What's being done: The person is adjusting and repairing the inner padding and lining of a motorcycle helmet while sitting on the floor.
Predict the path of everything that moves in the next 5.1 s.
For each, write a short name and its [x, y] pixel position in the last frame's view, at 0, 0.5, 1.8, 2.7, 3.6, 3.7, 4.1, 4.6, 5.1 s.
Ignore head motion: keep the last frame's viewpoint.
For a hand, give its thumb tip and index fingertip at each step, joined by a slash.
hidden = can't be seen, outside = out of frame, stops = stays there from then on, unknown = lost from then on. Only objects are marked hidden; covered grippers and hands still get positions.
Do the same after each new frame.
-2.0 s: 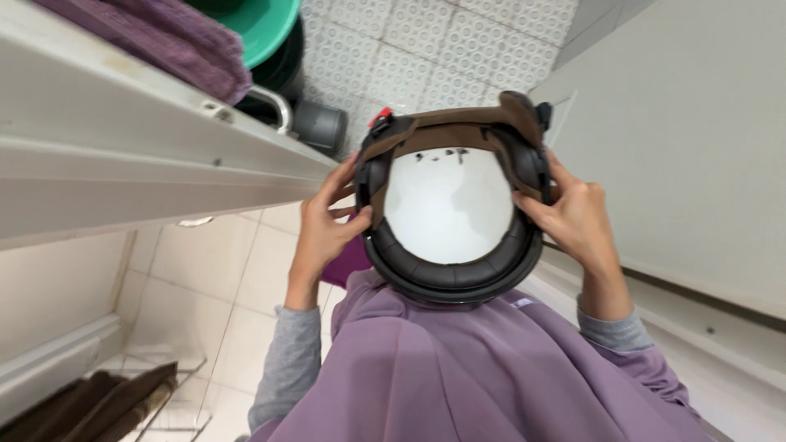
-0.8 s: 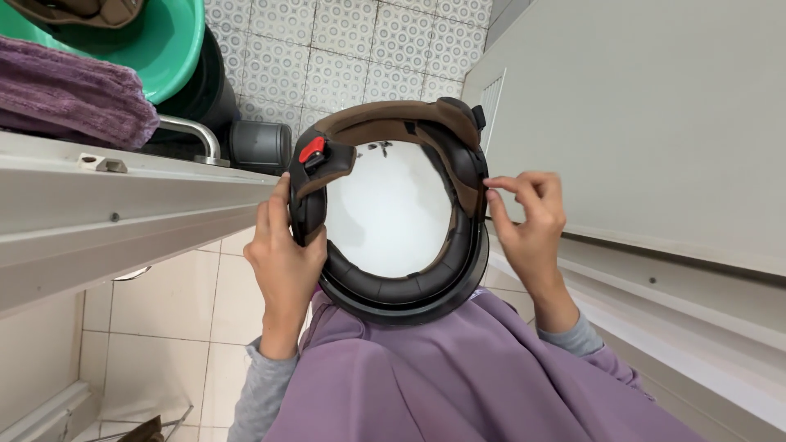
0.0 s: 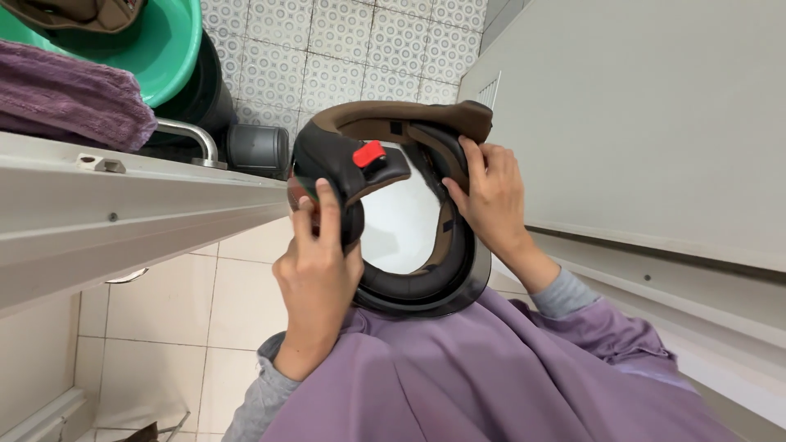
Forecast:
cream motorcycle helmet with brown lining: [391, 206] [388, 211] [392, 210] [384, 215] [391, 214] [389, 214] [388, 215] [384, 226] [361, 284]
left hand: [346, 231]/[322, 180] [351, 232]/[333, 179] [347, 244]/[322, 203] [306, 242]/[267, 202] [304, 241]/[263, 216] [304, 240]/[263, 217] [306, 240]/[262, 211] [303, 197]/[279, 152] [318, 204]/[313, 167]
right hand: [449, 183]/[462, 138] [430, 138]/[426, 130] [422, 203]/[416, 169] [479, 110]/[469, 109] [477, 228]/[514, 177] [477, 228]/[509, 187] [459, 222]/[505, 166] [484, 161]/[488, 149] [371, 203]/[371, 137]

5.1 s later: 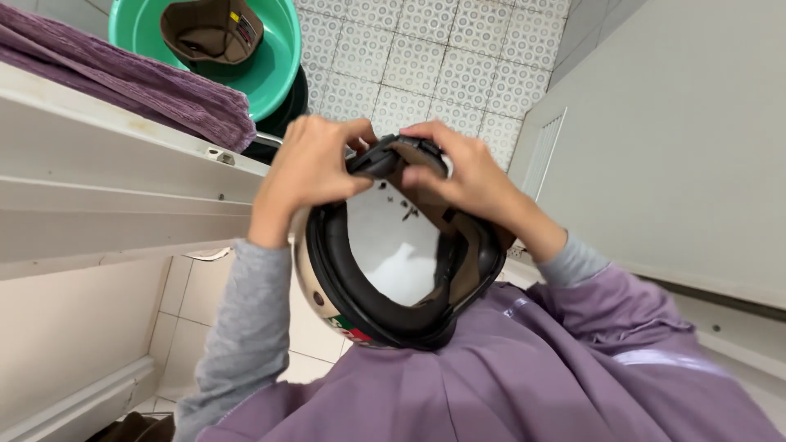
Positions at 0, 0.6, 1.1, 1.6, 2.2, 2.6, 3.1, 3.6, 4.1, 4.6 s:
left hand: [365, 175]/[364, 145] [371, 174]/[390, 145] [366, 155]/[399, 144] [383, 162]/[407, 146] [383, 162]/[403, 147] [385, 155]/[403, 146] stops
right hand: [408, 178]/[412, 124] [428, 106]/[417, 134] [445, 117]/[447, 105] [422, 177]/[424, 146] [423, 178]/[417, 158] [415, 172]/[413, 154] [415, 172]/[414, 160] [411, 177]/[405, 173] [413, 170]/[411, 157] [404, 171]/[393, 168]

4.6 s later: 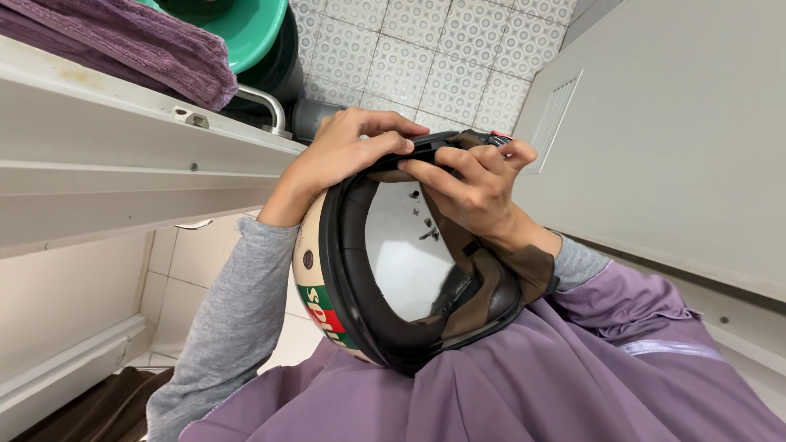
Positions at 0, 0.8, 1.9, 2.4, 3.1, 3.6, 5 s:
right hand: [421, 165]/[410, 163] [413, 176]/[399, 171] [404, 169]/[401, 166] [394, 173]/[396, 166] [414, 186]/[395, 179] [416, 188]/[399, 186] [411, 179]/[394, 167]

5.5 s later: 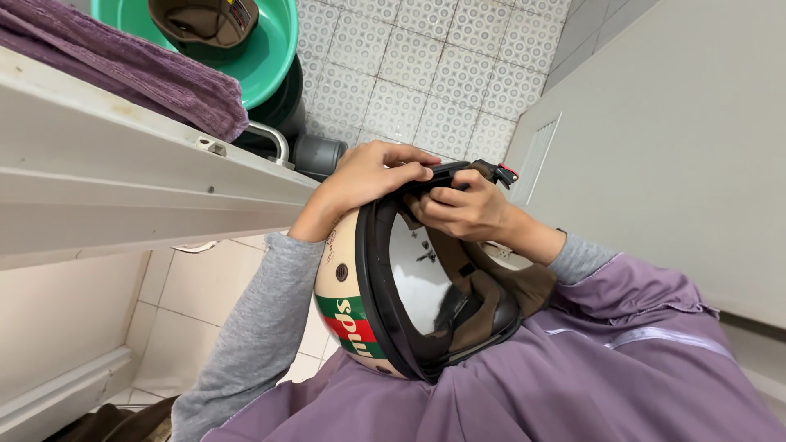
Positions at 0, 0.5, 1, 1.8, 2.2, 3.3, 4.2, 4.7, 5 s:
cream motorcycle helmet with brown lining: [418, 273] [420, 265] [409, 284] [412, 290] [411, 278] [404, 262] [437, 224] [433, 205] [445, 213]
left hand: [421, 172]/[433, 161] [415, 167]/[429, 155] [399, 195]/[407, 172] [407, 212]/[417, 175] [381, 206]/[391, 173] [379, 194]/[389, 168] [326, 250]/[309, 232] [393, 253]/[394, 248] [404, 295]/[391, 250]
right hand: [427, 204]/[417, 204] [433, 197]/[415, 192] [458, 223]/[486, 157] [462, 172]/[454, 174] [444, 191]/[454, 142] [430, 183]/[426, 169] [489, 227]/[501, 206] [494, 244]/[519, 217] [494, 262]/[520, 242]

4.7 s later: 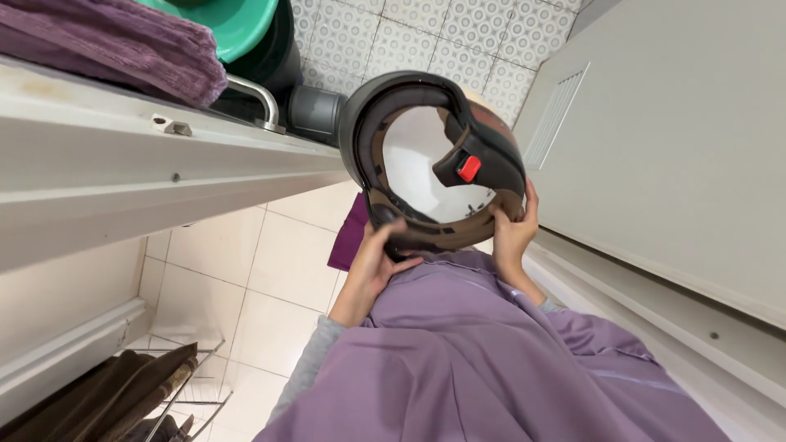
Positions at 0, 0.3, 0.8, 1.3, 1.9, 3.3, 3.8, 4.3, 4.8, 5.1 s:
cream motorcycle helmet with brown lining: [430, 163] [443, 173] [448, 181] [468, 181] [443, 184] [437, 180] [453, 182] [438, 176] [429, 181] [430, 182]
left hand: [385, 220]/[386, 213] [399, 266]/[383, 215] [398, 273]/[379, 221] [405, 286]/[387, 221] [383, 236]/[359, 200] [391, 245]/[345, 201] [397, 258]/[353, 197] [387, 245]/[350, 197] [388, 217]/[329, 165] [385, 219]/[332, 168]
right hand: [496, 206]/[526, 177] [495, 225]/[523, 203] [427, 248]/[431, 216] [411, 237]/[419, 234] [403, 257]/[406, 236] [396, 237]/[395, 227] [405, 252]/[407, 245] [398, 245]/[403, 237] [398, 250]/[408, 248] [395, 248]/[408, 247]

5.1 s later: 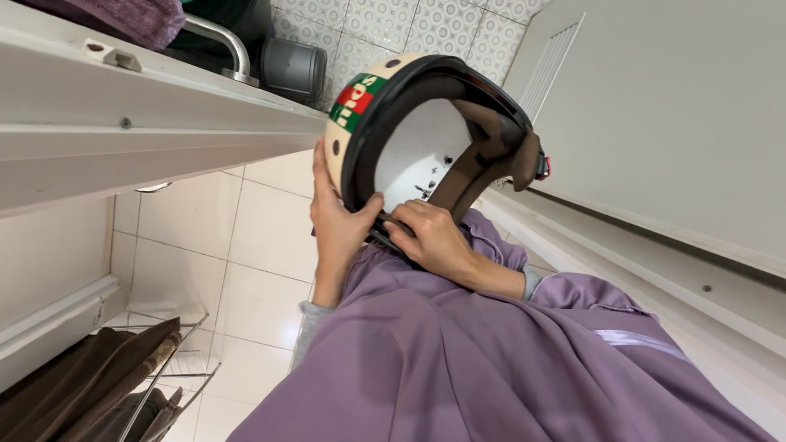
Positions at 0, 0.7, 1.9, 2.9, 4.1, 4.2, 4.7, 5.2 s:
cream motorcycle helmet with brown lining: [427, 152] [427, 139] [409, 145] [422, 142] [429, 155] [424, 146] [439, 134] [440, 145]
left hand: [377, 194]/[317, 135] [375, 185]/[309, 142] [374, 195]/[302, 155] [357, 220]/[300, 186] [361, 222]/[299, 188] [362, 201]/[300, 158] [379, 143]/[344, 124] [413, 206]/[395, 190]
right hand: [388, 226]/[402, 224] [375, 244]/[395, 220] [386, 225]/[391, 222] [400, 253]/[399, 231] [448, 256]/[422, 219] [441, 253]/[428, 227] [436, 227]/[426, 214] [415, 193]/[425, 196]

